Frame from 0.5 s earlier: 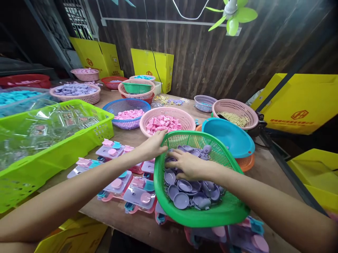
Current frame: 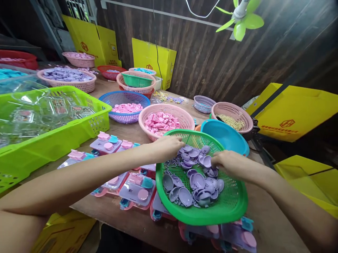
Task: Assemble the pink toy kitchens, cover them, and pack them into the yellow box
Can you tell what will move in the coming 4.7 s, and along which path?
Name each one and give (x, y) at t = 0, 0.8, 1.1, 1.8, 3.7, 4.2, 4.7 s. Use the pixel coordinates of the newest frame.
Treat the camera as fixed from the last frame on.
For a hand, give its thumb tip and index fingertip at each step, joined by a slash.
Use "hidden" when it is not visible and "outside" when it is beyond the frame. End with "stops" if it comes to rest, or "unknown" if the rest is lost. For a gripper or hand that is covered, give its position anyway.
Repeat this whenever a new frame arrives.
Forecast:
green mesh basket of purple parts: (200, 178) (200, 178) (200, 178) (215, 209) outside outside outside
left hand: (173, 151)/(182, 147) (179, 145)/(187, 144) (174, 144)/(182, 127) (170, 172)/(176, 160) unknown
right hand: (221, 170)/(213, 176) (202, 170)/(192, 168) (225, 169)/(214, 172) (238, 177)/(229, 175) outside/(291, 242) (281, 216)/(277, 211) (275, 213)/(277, 214)

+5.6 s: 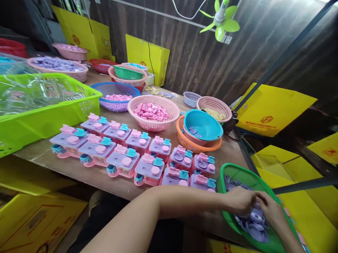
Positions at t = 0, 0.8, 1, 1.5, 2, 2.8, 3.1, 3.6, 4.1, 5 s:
green mesh basket of purple parts: (256, 209) (261, 218) (245, 239) outside outside outside stops
purple toy pan: hidden (241, 233) outside outside outside (139, 231) (141, 213) (139, 207) (138, 192) (140, 195)
left hand: (252, 207)/(257, 204) (250, 238)/(242, 234) outside outside outside (142, 225)/(144, 223) (143, 223)/(151, 204) (148, 209)/(146, 205) (145, 192)/(146, 188) (144, 193)/(150, 192)
right hand: (257, 197)/(254, 194) (289, 219)/(289, 216) unknown

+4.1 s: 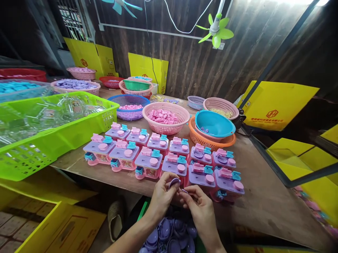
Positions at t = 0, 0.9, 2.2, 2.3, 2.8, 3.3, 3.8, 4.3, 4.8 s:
purple toy pan: (175, 183) (176, 187) (197, 177) stops
purple toy pan: hidden hidden hidden hidden hidden hidden (177, 224) (180, 218) (180, 212)
left hand: (181, 183)/(180, 181) (178, 185)/(183, 184) (180, 215)/(186, 218) (174, 221)/(177, 224) (178, 222)/(179, 224) (181, 235)/(182, 230) (179, 226)/(181, 220) (178, 216)/(183, 210) (177, 211)/(182, 208)
right hand: (184, 193)/(183, 190) (183, 187)/(181, 186) (200, 183)/(196, 179) (200, 182)/(196, 179) (199, 192)/(195, 186) unknown

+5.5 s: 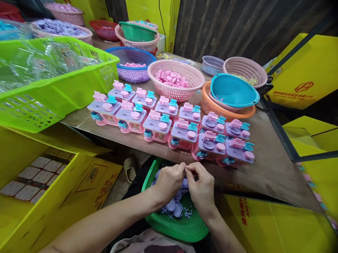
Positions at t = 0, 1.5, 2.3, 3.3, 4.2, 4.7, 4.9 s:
purple toy pan: (185, 171) (180, 134) (180, 130) stops
purple toy pan: hidden hidden hidden (178, 176) (202, 158) (207, 151) (207, 151)
left hand: (183, 170)/(184, 170) (172, 142)/(178, 129) (176, 181)/(177, 180) (177, 177)/(181, 177) (200, 156)/(205, 155) (205, 151)/(208, 150) (204, 151)/(206, 149)
right hand: (188, 168)/(186, 171) (182, 137)/(179, 135) (188, 197)/(183, 197) (185, 203)/(181, 204) (210, 162)/(206, 159) (215, 153)/(208, 153) (215, 153)/(209, 155)

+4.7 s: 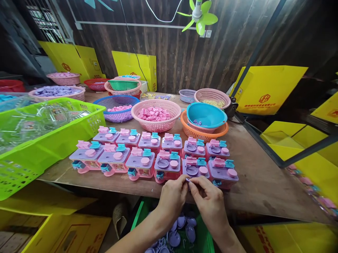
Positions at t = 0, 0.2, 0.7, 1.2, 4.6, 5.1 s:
purple toy pan: (187, 182) (188, 182) (195, 180) (220, 172) stops
left hand: (187, 182)/(191, 179) (187, 182)/(190, 178) (193, 181)/(196, 183) (213, 185)/(222, 175) unknown
right hand: (192, 184)/(188, 184) (193, 183)/(189, 186) (200, 186)/(197, 180) (229, 177)/(220, 173) (200, 224)/(198, 221) (184, 249)/(181, 247)

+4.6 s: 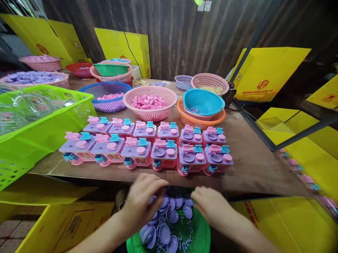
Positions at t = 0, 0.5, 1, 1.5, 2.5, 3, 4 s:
purple toy pan: hidden hidden (176, 205) (179, 195) (170, 178) (170, 177) (134, 155)
right hand: (196, 204)/(194, 202) (181, 224)/(178, 223) (186, 210)/(180, 210) (180, 181)/(179, 187) (168, 179)/(165, 179) (166, 178)/(163, 183) (128, 156)/(129, 159)

